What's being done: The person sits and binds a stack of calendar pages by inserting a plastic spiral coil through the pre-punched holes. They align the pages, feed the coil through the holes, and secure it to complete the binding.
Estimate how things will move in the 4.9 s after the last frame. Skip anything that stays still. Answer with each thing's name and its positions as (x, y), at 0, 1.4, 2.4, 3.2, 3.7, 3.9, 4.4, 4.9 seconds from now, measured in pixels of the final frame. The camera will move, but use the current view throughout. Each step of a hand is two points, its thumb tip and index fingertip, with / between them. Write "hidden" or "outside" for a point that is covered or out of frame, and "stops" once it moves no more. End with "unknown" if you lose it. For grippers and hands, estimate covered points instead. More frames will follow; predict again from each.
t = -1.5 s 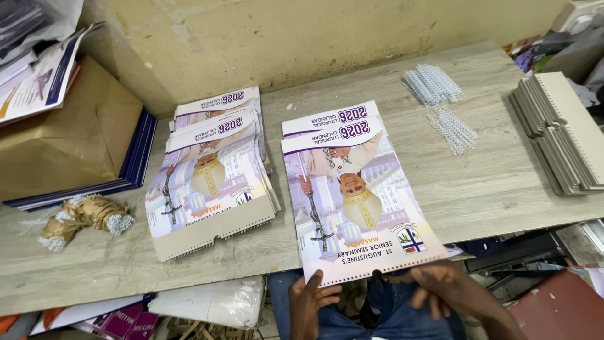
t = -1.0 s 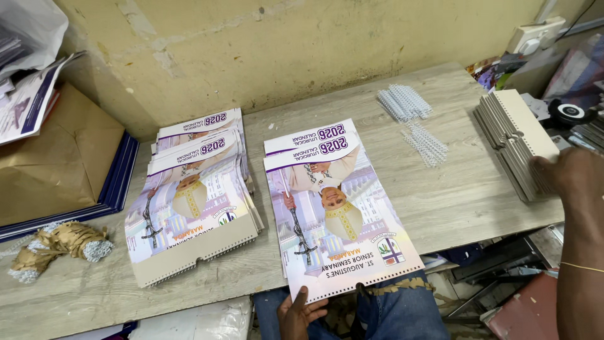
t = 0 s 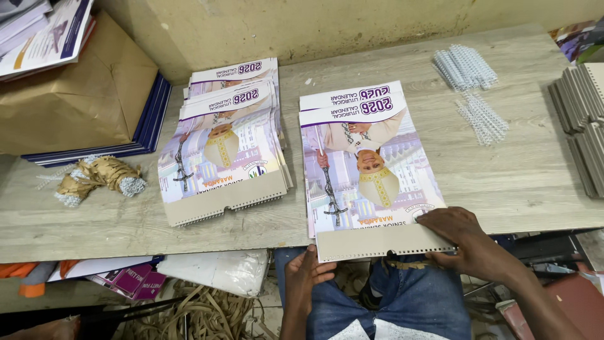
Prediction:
small bunch of white coils: (482, 119) (490, 120) (483, 136) stops
white binding coil: hidden hidden (512, 129) (352, 262) (352, 261) (351, 260) (352, 262) (356, 262)
left hand: (312, 246)/(323, 248) (317, 249)/(319, 248) (318, 249)/(320, 247) (327, 247)/(333, 247) (327, 248)/(332, 245) (326, 247)/(333, 245) (330, 250)/(332, 245) (345, 261)/(338, 246)
right hand: (428, 258)/(417, 221) (489, 109)/(488, 110) (505, 150)/(527, 158) (358, 266)/(352, 256) (357, 261)/(355, 257) (356, 258)/(355, 254) (354, 264)/(355, 262) (358, 264)/(369, 261)

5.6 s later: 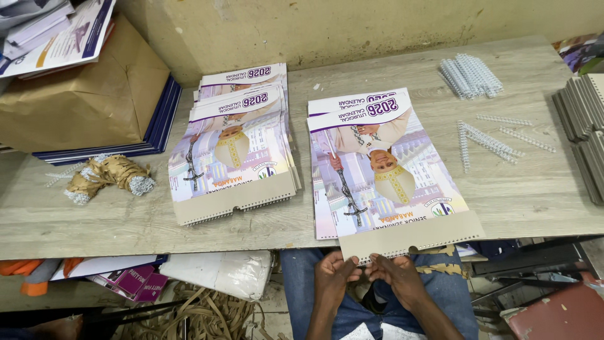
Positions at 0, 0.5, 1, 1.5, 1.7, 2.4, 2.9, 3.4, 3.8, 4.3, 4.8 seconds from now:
purple 2026 calendar: (387, 175) (383, 174) (380, 176) (372, 179) (373, 181) (375, 182) (371, 181) (370, 179) (380, 192) (219, 112) (233, 153)
punched cardboard strip: (411, 237) (406, 237) (396, 243) (380, 250) (380, 250) (382, 250) (379, 247) (375, 248) (395, 261) (229, 192) (233, 199)
white binding coil: (376, 259) (371, 258) (359, 262) (343, 265) (341, 266) (346, 266) (341, 263) (338, 264) (355, 280) (189, 220) (205, 217)
white binding coil: (528, 140) (528, 140) (528, 140) (523, 131) (527, 139) (420, 261) (418, 256) (413, 259) (436, 272) (274, 198) (265, 203)
left hand: (356, 257)/(355, 256) (354, 255)/(352, 260) (369, 259)/(371, 275) (348, 257)/(355, 264) (362, 256)/(366, 263) (395, 258)/(397, 258) (393, 258)/(396, 259) (391, 253)/(393, 263) (353, 269)/(344, 290) (184, 211)/(177, 217) (204, 207)/(215, 239)
right hand: (374, 256)/(368, 268) (394, 252)/(391, 254) (379, 263)/(381, 298) (524, 132)/(529, 138) (521, 135)/(518, 119) (408, 272)/(398, 258) (416, 255)/(412, 263) (434, 246)/(426, 249) (431, 260)/(423, 289) (271, 191)/(267, 219) (276, 231)/(271, 241)

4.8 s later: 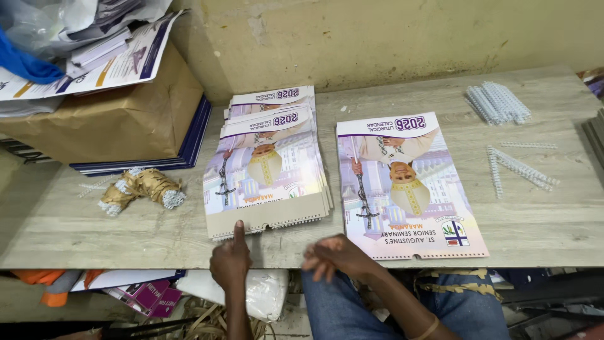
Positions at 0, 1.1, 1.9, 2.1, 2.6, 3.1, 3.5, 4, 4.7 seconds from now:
purple 2026 calendar: (408, 184) (409, 179) (404, 215) (405, 210) (410, 208) stops
punched cardboard strip: hidden hidden outside outside (459, 229) (438, 253) (420, 273) (424, 275) (430, 275)
left hand: (237, 224)/(246, 256) (410, 274)/(420, 309) (356, 276)/(354, 273) (357, 274)/(355, 270) (364, 269)/(367, 264) (356, 266)/(361, 267) (356, 275)/(358, 273) (362, 280)/(362, 274) (361, 277)/(360, 272)
right hand: (311, 250)/(305, 261) (434, 232)/(426, 259) outside outside (496, 253)/(466, 255) (477, 278)/(467, 238) (463, 290)/(446, 254) (463, 293)/(447, 255) (520, 139)/(523, 141)

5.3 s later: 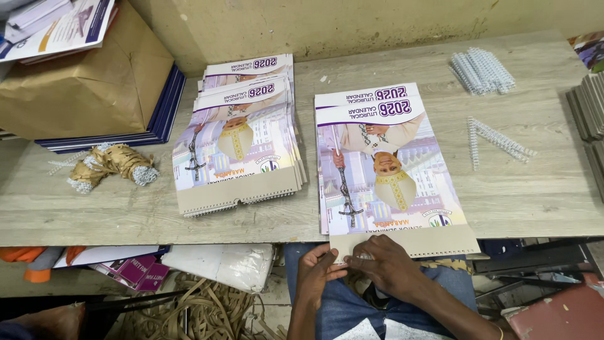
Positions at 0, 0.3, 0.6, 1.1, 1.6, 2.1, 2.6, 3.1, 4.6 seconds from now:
small bunch of white coils: (502, 140) (502, 140) (502, 140) (502, 140) (502, 140) (538, 87) (533, 128) (572, 118) (572, 118)
white binding coil: hidden hidden hidden hidden hidden hidden (465, 132) (473, 116) (424, 253)
left hand: (336, 250)/(335, 246) (344, 260)/(340, 244) (348, 258)/(342, 243) (350, 254)/(341, 246) (361, 251)/(371, 258) (359, 250)/(366, 257) (359, 250)/(366, 257) (353, 250)/(345, 263) (388, 242)/(398, 250)
right hand: (360, 265)/(345, 260) (360, 274)/(346, 257) (378, 259)/(379, 272) (390, 244)/(395, 270) (482, 154)/(479, 140) (532, 93)/(529, 100) (550, 120)/(574, 118) (466, 116)/(470, 114) (414, 255)/(413, 252)

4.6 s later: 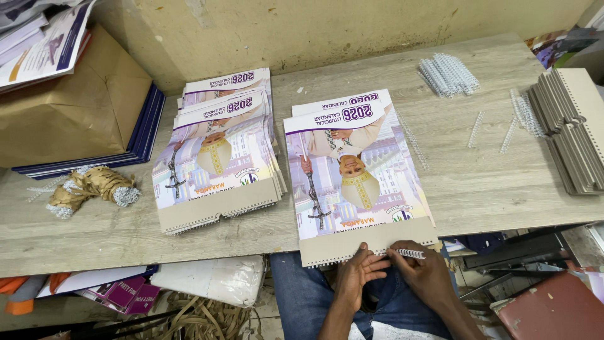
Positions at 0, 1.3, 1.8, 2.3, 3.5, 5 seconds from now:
purple 2026 calendar: (355, 179) (351, 179) (364, 187) (210, 144) (215, 154) (215, 154)
punched cardboard strip: (368, 242) (354, 243) (370, 248) (214, 197) stops
white binding coil: (335, 261) (320, 258) (328, 262) (182, 217) stops
white binding coil: (400, 252) (390, 253) (412, 265) (250, 200) stops
left hand: (365, 244)/(377, 251) (369, 250)/(363, 259) (327, 252)/(321, 275) (182, 208)/(176, 221) (257, 213)/(250, 180) (316, 199)/(311, 184)
right hand: (390, 255)/(389, 252) (408, 242)/(408, 256) (409, 258)/(393, 275) (248, 195)/(238, 213) (305, 266)/(308, 280) (330, 161)/(328, 155)

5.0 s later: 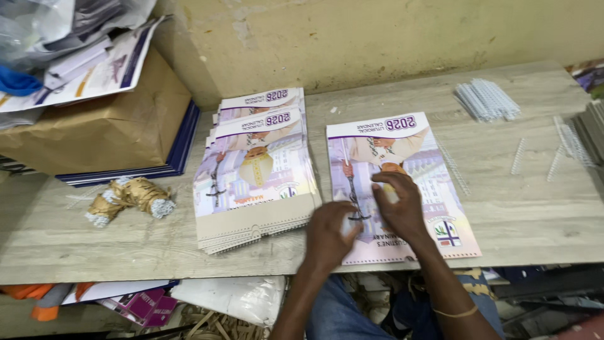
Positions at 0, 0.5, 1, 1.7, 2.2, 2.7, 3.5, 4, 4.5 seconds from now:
purple 2026 calendar: (398, 185) (398, 185) (399, 187) (390, 209) (387, 208) (389, 207) (397, 202) stops
punched cardboard strip: hidden outside outside outside outside outside (427, 263) (418, 270) (418, 270)
left hand: (361, 224)/(356, 209) (420, 258)/(419, 249) (420, 250)/(409, 242) (357, 277)/(354, 275) (352, 277)/(352, 273) (353, 274)/(352, 274) (348, 274)/(357, 277) stops
right hand: (375, 186)/(372, 180) (497, 246)/(486, 244) (449, 235)/(440, 251) outside outside outside (468, 280)/(448, 246) (456, 280)/(437, 248) (456, 283)/(436, 252)

